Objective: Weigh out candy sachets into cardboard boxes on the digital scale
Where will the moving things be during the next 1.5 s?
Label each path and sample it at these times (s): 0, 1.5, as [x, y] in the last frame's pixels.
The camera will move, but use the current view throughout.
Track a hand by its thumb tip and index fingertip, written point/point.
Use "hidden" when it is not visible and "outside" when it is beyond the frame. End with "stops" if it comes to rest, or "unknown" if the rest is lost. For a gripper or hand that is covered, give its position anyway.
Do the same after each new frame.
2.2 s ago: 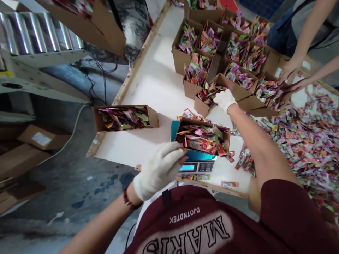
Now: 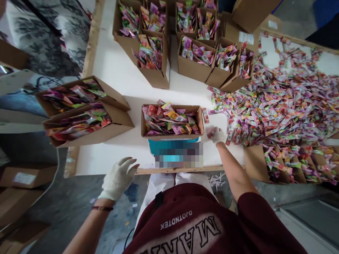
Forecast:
handful of candy sachets: [213, 133] [230, 131]
right hand: [209, 135]/[213, 131] [229, 143]/[226, 142]

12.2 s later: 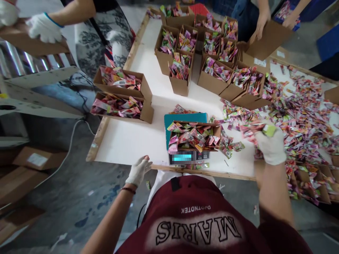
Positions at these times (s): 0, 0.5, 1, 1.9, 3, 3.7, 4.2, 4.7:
cardboard box of candy sachets: [270, 178] [270, 178] [270, 178] [270, 178] [270, 178] [270, 178] [270, 178] [267, 170]
handful of candy sachets: hidden hidden hidden [205, 136] [258, 138] [230, 137] [264, 142] hidden
left hand: [150, 157]/[148, 157] [151, 140]/[150, 137] [164, 141]/[164, 135] [158, 151]/[155, 142] [184, 150]/[184, 145] [179, 132]/[179, 132] [190, 146]/[190, 142] [194, 155]/[197, 147]
right hand: [250, 130]/[250, 124] [206, 144]/[194, 135] [199, 148]/[189, 146] [205, 139]/[199, 135] [250, 139]/[249, 145] [229, 137]/[226, 130] [260, 144]/[258, 141] [266, 167]/[268, 169]

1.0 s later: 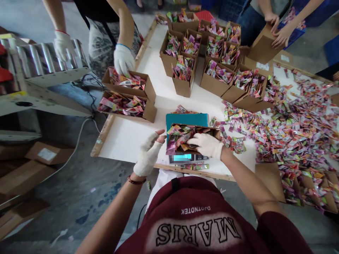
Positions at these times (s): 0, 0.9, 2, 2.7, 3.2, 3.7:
cardboard box of candy sachets: [273, 181] [273, 181] [273, 181] [273, 181] [273, 181] [267, 173]
handful of candy sachets: hidden [203, 134] [257, 138] [229, 135] [264, 143] hidden
left hand: [163, 137]/[163, 132] [157, 146]/[155, 139] [181, 146]/[182, 141] [177, 128]/[177, 129] [187, 142]/[188, 138] [193, 153]/[195, 146]
right hand: [198, 147]/[189, 144] [203, 136]/[198, 133] [249, 139]/[248, 145] [227, 135]/[224, 129] [260, 145]/[258, 142] [266, 169]/[269, 172]

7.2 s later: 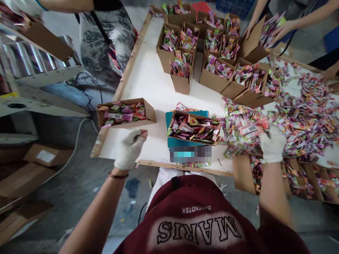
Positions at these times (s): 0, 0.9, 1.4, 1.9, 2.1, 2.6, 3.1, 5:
cardboard box of candy sachets: [194, 128] [194, 128] [194, 128] [194, 128] [194, 128] [198, 126] [193, 129] [127, 105]
cardboard box of candy sachets: [248, 174] [248, 174] [248, 174] [248, 174] [248, 174] [248, 173] [251, 153] [191, 127]
handful of candy sachets: [253, 129] [238, 128] [209, 122] hidden hidden hidden hidden hidden
left hand: [147, 135]/[147, 134] [188, 124]/[190, 124] [165, 135]/[166, 136] [173, 129]/[174, 129] [184, 126]/[185, 127] [191, 119]/[195, 120] [190, 143]/[192, 140] [151, 141]/[150, 137]
right hand: [258, 129]/[259, 128] [240, 129]/[238, 122] [214, 126]/[206, 127] [261, 143]/[266, 136] [250, 172]/[254, 170] [233, 161]/[236, 157] [248, 159]/[249, 159] unknown

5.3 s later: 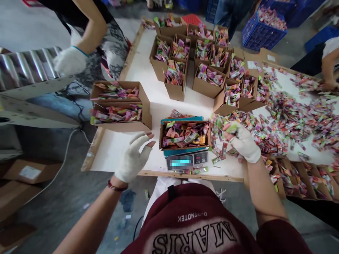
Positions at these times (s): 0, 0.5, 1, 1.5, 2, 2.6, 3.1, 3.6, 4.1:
cardboard box of candy sachets: [185, 135] [185, 135] [185, 135] [185, 135] [185, 135] [144, 145] [115, 136] stops
cardboard box of candy sachets: [268, 176] [268, 176] [268, 176] [268, 176] [268, 176] [231, 147] [207, 127] [186, 133] [186, 133]
handful of candy sachets: [231, 130] [227, 137] [250, 141] hidden hidden hidden hidden hidden hidden
left hand: [153, 142]/[154, 138] [177, 124]/[180, 126] [168, 133]/[168, 136] [175, 138]/[174, 139] [205, 144]/[203, 145] [132, 164]/[138, 163] [111, 150]/[114, 151] [121, 150]/[116, 147] [143, 156]/[139, 149]
right hand: [225, 136]/[227, 132] [221, 142]/[220, 137] [242, 146]/[241, 136] [225, 148]/[227, 139] [218, 152]/[216, 137] unknown

